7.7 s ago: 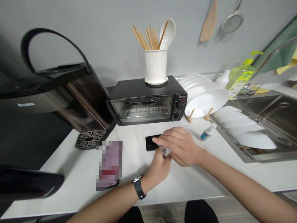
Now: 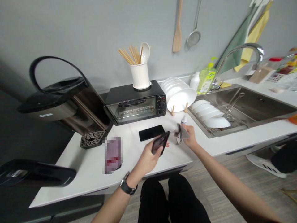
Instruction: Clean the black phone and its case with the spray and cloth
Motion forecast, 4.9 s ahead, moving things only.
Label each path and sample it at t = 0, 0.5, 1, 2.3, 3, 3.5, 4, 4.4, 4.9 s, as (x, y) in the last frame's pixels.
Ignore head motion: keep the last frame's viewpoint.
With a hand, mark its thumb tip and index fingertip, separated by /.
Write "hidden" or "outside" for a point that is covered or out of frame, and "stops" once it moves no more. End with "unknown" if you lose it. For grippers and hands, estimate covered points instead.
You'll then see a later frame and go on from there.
dark translucent phone case: (161, 142) (155, 152) (154, 151) hidden hidden hidden hidden hidden hidden
black smartphone: (151, 133) (151, 133) (155, 130) (157, 149) (158, 148) (156, 149) (155, 150) (159, 148) (156, 151)
gray cleaning cloth: (181, 133) (176, 141) (179, 138) (149, 148) (149, 148) (160, 142) (164, 148) (152, 146) (165, 143)
left hand: (164, 143)/(164, 139) (159, 148)/(158, 139) (149, 136)/(151, 131) (148, 162)/(142, 143) (147, 163)/(142, 143) (151, 162)/(144, 142) (151, 162)/(144, 143) (148, 162)/(143, 144) (152, 163)/(144, 143)
right hand: (180, 127)/(174, 136) (174, 141)/(173, 136) (184, 134)/(184, 141) (148, 165)/(143, 152) (142, 172)/(141, 154) (156, 155)/(156, 140) (164, 160)/(161, 146) (143, 168)/(144, 151) (160, 155)/(161, 140)

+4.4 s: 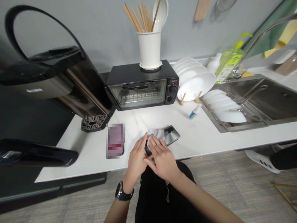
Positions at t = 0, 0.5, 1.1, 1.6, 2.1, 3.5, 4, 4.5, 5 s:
gray cleaning cloth: (157, 136) (172, 134) (175, 139) (160, 144) (159, 137) (163, 135) (178, 134) (163, 144) (167, 132)
right hand: (146, 158)/(148, 141) (165, 145)/(168, 130) (171, 149)/(170, 136) (153, 163)/(151, 148) (151, 150)/(153, 135) (154, 147)/(156, 132) (171, 145)/(170, 132) (154, 163)/(152, 147) (152, 147)/(155, 132)

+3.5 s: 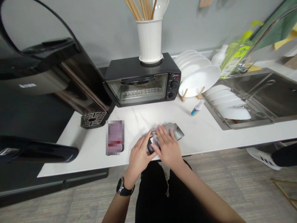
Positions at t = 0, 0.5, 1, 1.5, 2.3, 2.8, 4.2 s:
gray cleaning cloth: (162, 132) (178, 131) (163, 142) (167, 129) (160, 136) (169, 131) (159, 139)
right hand: (153, 144)/(156, 130) (170, 142)/(170, 129) (153, 161)/(152, 144) (151, 145)/(155, 129) (148, 151)/(147, 137) (158, 146)/(157, 132) (155, 150)/(153, 134)

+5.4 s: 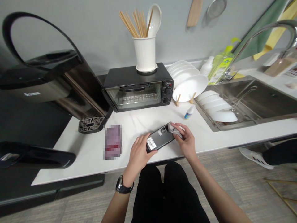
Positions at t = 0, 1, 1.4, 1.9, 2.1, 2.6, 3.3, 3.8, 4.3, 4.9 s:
gray cleaning cloth: (174, 129) (169, 138) (159, 141) (149, 148) (166, 132) (151, 145) (162, 133) (146, 151) (142, 154) (147, 146)
left hand: (155, 150)/(151, 134) (153, 147)/(153, 146) (151, 147)/(154, 145) (150, 149)/(152, 150) (153, 147)/(155, 144) (151, 148)/(152, 149) (153, 147)/(154, 144) (150, 149)/(151, 150) (149, 148)/(150, 152) (150, 147)/(150, 150)
right hand: (174, 133)/(175, 125) (171, 135)/(163, 125) (159, 137)/(153, 131) (150, 146)/(146, 139) (163, 129)/(160, 130) (152, 142)/(148, 135) (163, 128)/(159, 128) (147, 148)/(142, 139) (145, 148)/(139, 140) (150, 141)/(146, 134)

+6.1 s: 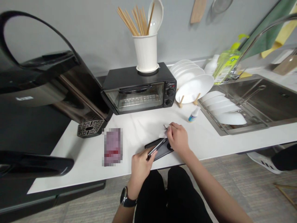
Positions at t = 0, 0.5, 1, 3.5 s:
gray cleaning cloth: (164, 133) (159, 139) (143, 160) (145, 154)
right hand: (168, 128)/(165, 133) (160, 139)/(156, 136) (146, 160)/(139, 149) (147, 155)/(144, 144)

